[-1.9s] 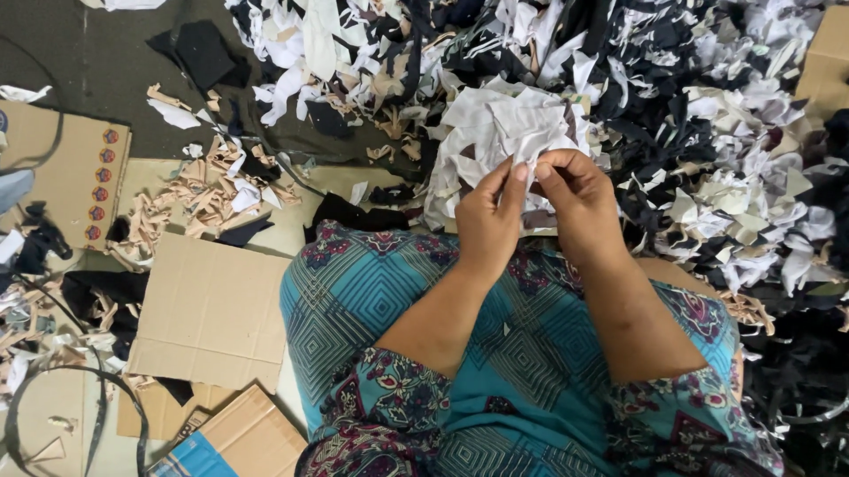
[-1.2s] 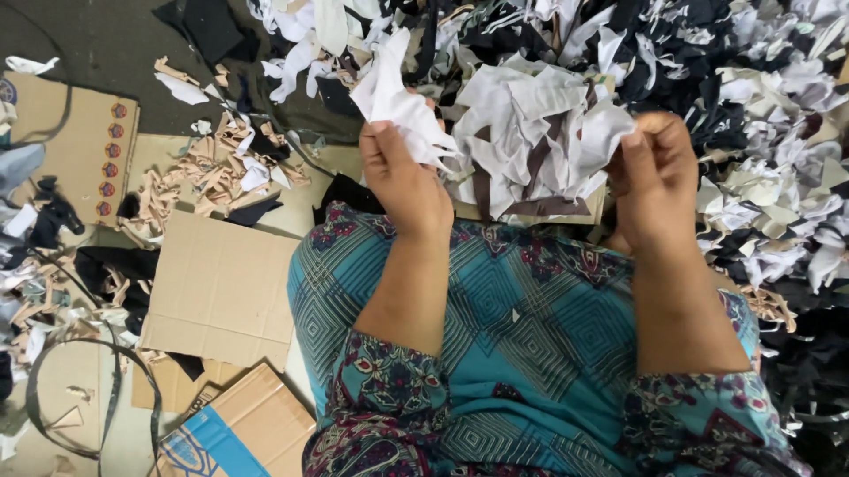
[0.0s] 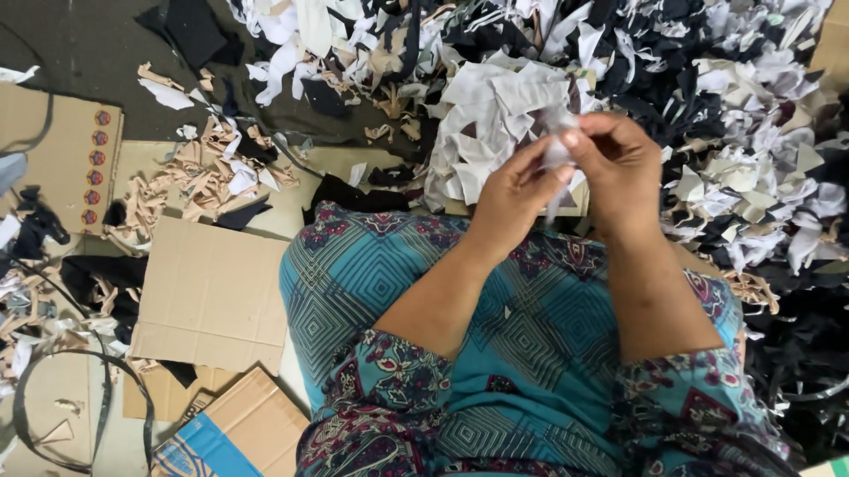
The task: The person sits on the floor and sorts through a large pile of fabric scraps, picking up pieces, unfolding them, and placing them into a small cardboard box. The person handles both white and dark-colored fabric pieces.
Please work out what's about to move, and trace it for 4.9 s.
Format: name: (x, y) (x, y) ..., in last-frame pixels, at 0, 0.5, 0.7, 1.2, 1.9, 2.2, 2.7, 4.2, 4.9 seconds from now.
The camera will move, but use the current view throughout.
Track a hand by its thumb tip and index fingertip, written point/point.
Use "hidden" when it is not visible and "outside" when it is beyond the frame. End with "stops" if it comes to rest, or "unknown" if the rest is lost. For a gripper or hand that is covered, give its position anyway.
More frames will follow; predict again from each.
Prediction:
layered white fabric piece: (557, 148) (465, 95) (471, 95) (472, 96) (451, 103) (518, 106) (528, 112) (522, 137) (495, 130)
small white fabric scrap: (560, 138) (627, 140) (574, 151) (556, 145) hidden hidden hidden hidden hidden
pointed white fabric piece: hidden hidden hidden hidden hidden hidden hidden (529, 139) (546, 139)
left hand: (574, 177)/(556, 137) (457, 114)/(465, 101) (463, 110)/(467, 106) (464, 110)/(470, 105) (441, 119)/(451, 122) (512, 140)/(505, 122) (526, 140)/(519, 130) (518, 150)/(514, 141) (481, 129)/(484, 127)
right hand: (556, 130)/(571, 119) (651, 124)/(648, 106) (605, 142)/(596, 120) (582, 154)/(572, 138) (520, 209)/(514, 200) (545, 142)/(543, 136) (539, 134)/(540, 136) (536, 141)/(529, 138) (581, 116)/(573, 120)

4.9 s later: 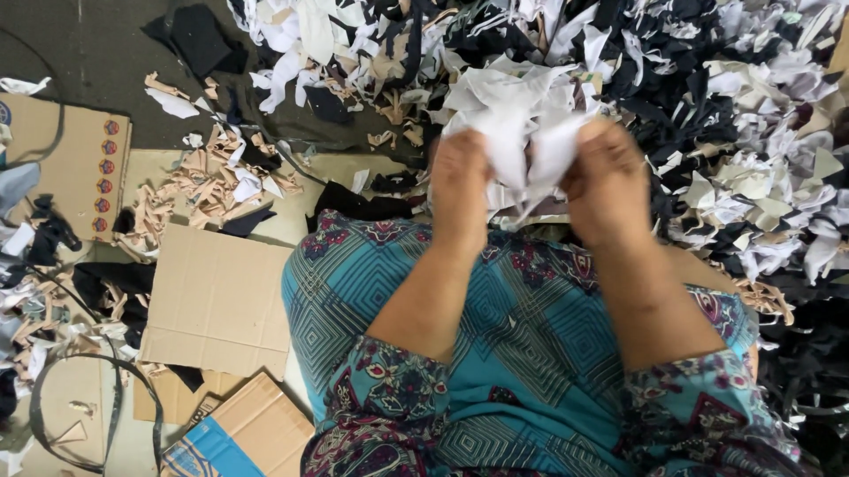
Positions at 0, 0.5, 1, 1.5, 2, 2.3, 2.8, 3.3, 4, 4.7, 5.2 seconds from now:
layered white fabric piece: (501, 140) (402, 113) (542, 151) (517, 144) stops
pointed white fabric piece: (553, 151) (500, 115) (500, 115) (500, 115) hidden hidden hidden hidden hidden hidden hidden
bunch of mostly black fabric scraps: hidden hidden hidden hidden hidden hidden (770, 176) (825, 179) (716, 170) outside outside
left hand: (487, 142)/(489, 140) (376, 126)/(375, 119) (533, 170)/(513, 133) (495, 162)/(499, 146) (508, 153)/(504, 115) (507, 154)/(506, 116) (668, 225)/(722, 186) (777, 149)/(806, 127) (675, 186)/(673, 160) outside (786, 203)/outside
right hand: (589, 127)/(581, 131) (523, 131)/(517, 120) (530, 134)/(535, 123) (562, 116)/(590, 93) (508, 154)/(514, 117) (505, 156)/(511, 116) (725, 225)/(717, 193) (825, 227)/outside (709, 213)/(732, 164) outside outside

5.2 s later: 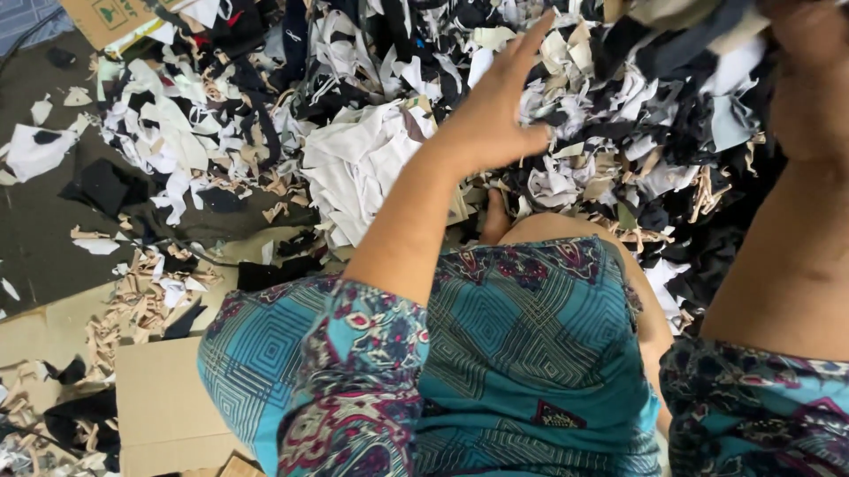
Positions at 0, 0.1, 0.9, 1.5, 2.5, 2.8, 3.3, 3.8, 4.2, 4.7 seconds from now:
bunch of mostly black fabric scraps: (690, 29) (663, 34) (372, 170) (378, 164) (374, 182) (378, 176) (376, 172) (357, 163) (386, 158) (386, 158)
bunch of maroon, grey and white scraps: hidden hidden hidden hidden hidden hidden hidden hidden (543, 111) (570, 87)
left hand: (549, 139)/(551, 11) (560, 152)/(523, 36) (334, 183)/(332, 165) (344, 164)/(323, 154) (313, 178)/(321, 157) (373, 183)/(354, 145) (359, 174)/(361, 153) (391, 209)/(385, 185) (483, 164)/(493, 147) (561, 113)/(566, 99)
right hand: (785, 25)/(772, 15) (740, 12)/outside (408, 154)/(411, 128) (419, 148)/(423, 127) (427, 145)/(409, 147) (397, 165)/(381, 131) (413, 153)/(386, 147) (410, 206)/(399, 192) (567, 112)/(553, 89) (580, 117)/(558, 58)

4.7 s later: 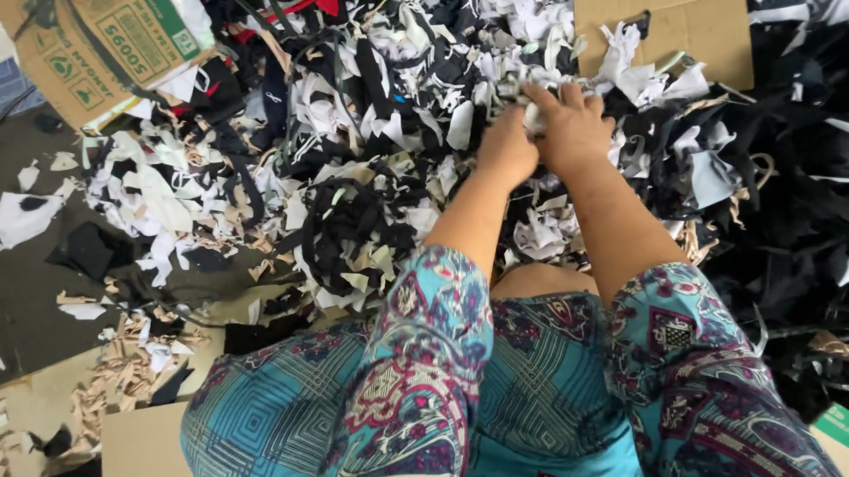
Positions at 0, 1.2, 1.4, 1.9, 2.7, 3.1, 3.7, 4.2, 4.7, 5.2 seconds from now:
bunch of maroon, grey and white scraps: (541, 111) (633, 75) (612, 85) (619, 107) (300, 214) (278, 226) (257, 229) (259, 230) (165, 266) (165, 266)
cream fabric piece: hidden (623, 35) (604, 60) (600, 93) (292, 193) (300, 191) (166, 209) (192, 237) stops
tangled white fabric strip: hidden hidden hidden hidden hidden hidden hidden hidden (312, 192) (354, 191)
left hand: (533, 138)/(537, 124) (577, 131)/(579, 119) (527, 107)/(531, 92) (554, 143)/(559, 133) (303, 188)/(307, 177) (295, 209)/(263, 186) (243, 205)/(199, 212) (329, 197)/(327, 190) (306, 196)/(303, 187) (319, 197)/(322, 199)
right hand: (552, 140)/(527, 84) (726, 51)/(706, 12) (678, 58)/(703, 48) (661, 94)/(699, 67) (339, 182)/(372, 176) (370, 184)/(379, 178) (362, 183)/(364, 151) (376, 186)/(373, 175) (349, 200)/(344, 174) (359, 182)/(354, 182)

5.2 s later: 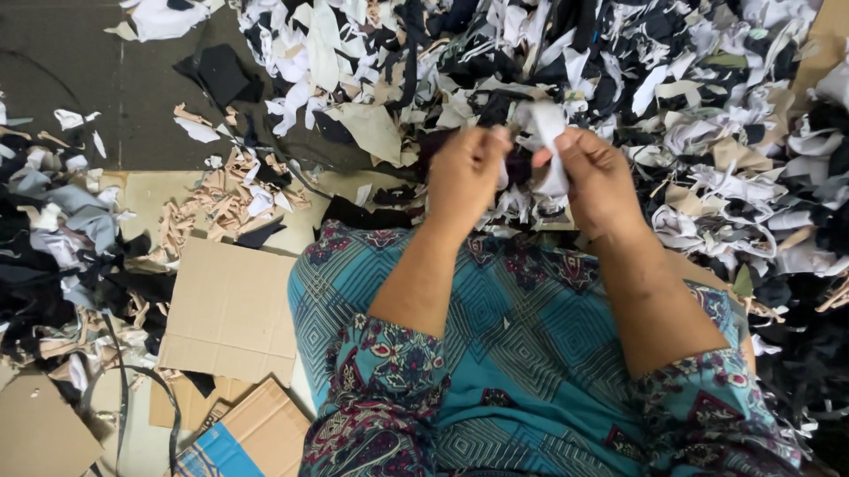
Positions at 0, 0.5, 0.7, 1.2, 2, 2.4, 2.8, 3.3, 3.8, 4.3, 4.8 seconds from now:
tangled white fabric strip: (544, 146) (524, 143) (543, 139) (536, 155) (528, 170) (549, 155) (539, 151) (552, 142) (497, 160) (522, 160) (522, 147)
left hand: (510, 138)/(498, 141) (523, 145)/(515, 143) (492, 140)/(488, 136) (525, 156)/(519, 151) (527, 152)/(525, 150) (543, 156)/(539, 149) (511, 142)/(510, 144) (488, 140)/(503, 132) (471, 141)/(488, 106) (519, 148)/(516, 125) (507, 181)/(506, 143)
right hand: (556, 139)/(545, 136) (534, 148)/(536, 140) (574, 132)/(570, 129) (557, 137)/(554, 135) (540, 155)/(541, 148) (560, 140)/(560, 139) (581, 135)/(576, 135) (585, 131)/(579, 130) (521, 159)/(510, 137) (539, 140)/(539, 139) (546, 171)/(547, 136)

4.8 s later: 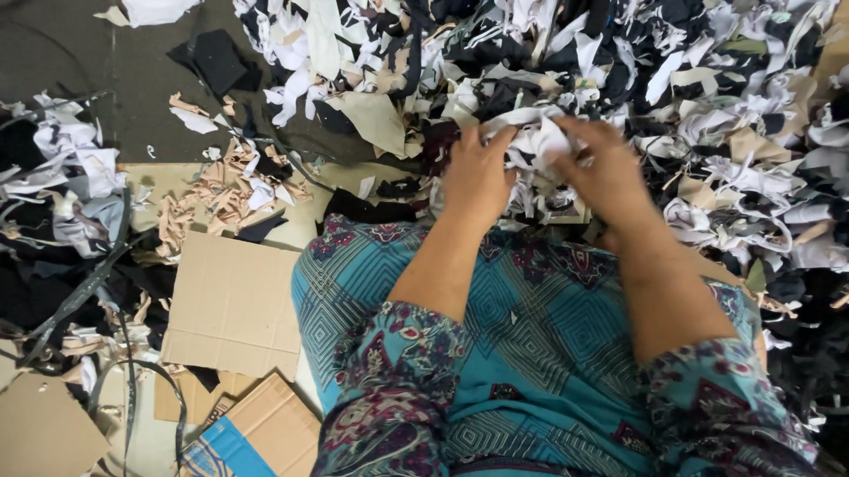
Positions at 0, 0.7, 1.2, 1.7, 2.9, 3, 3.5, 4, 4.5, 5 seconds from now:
tangled white fabric strip: (529, 136) (528, 140) (515, 119) (515, 119) (515, 119) (515, 119) (515, 119) hidden hidden hidden
narrow folded white fabric scrap: hidden hidden hidden hidden (727, 163) (822, 138) (664, 173) (503, 150) (504, 162) (479, 170)
left hand: (513, 172)/(512, 132) (505, 135)/(513, 110) (529, 137)/(520, 94) (464, 124)/(457, 74) (662, 193)/(676, 173) (676, 204)/(688, 187) (665, 188)/(655, 169) (494, 156)/(498, 152) (523, 169)/(519, 171) (465, 154)/(487, 160)
right hand: (553, 161)/(555, 125) (561, 133)/(547, 118) (526, 140)/(536, 98) (525, 134)/(534, 90) (740, 178)/(761, 162) (799, 163)/(801, 161) (694, 163)/(678, 160) (551, 138)/(540, 137) (519, 178)/(522, 173) (601, 137)/(596, 144)

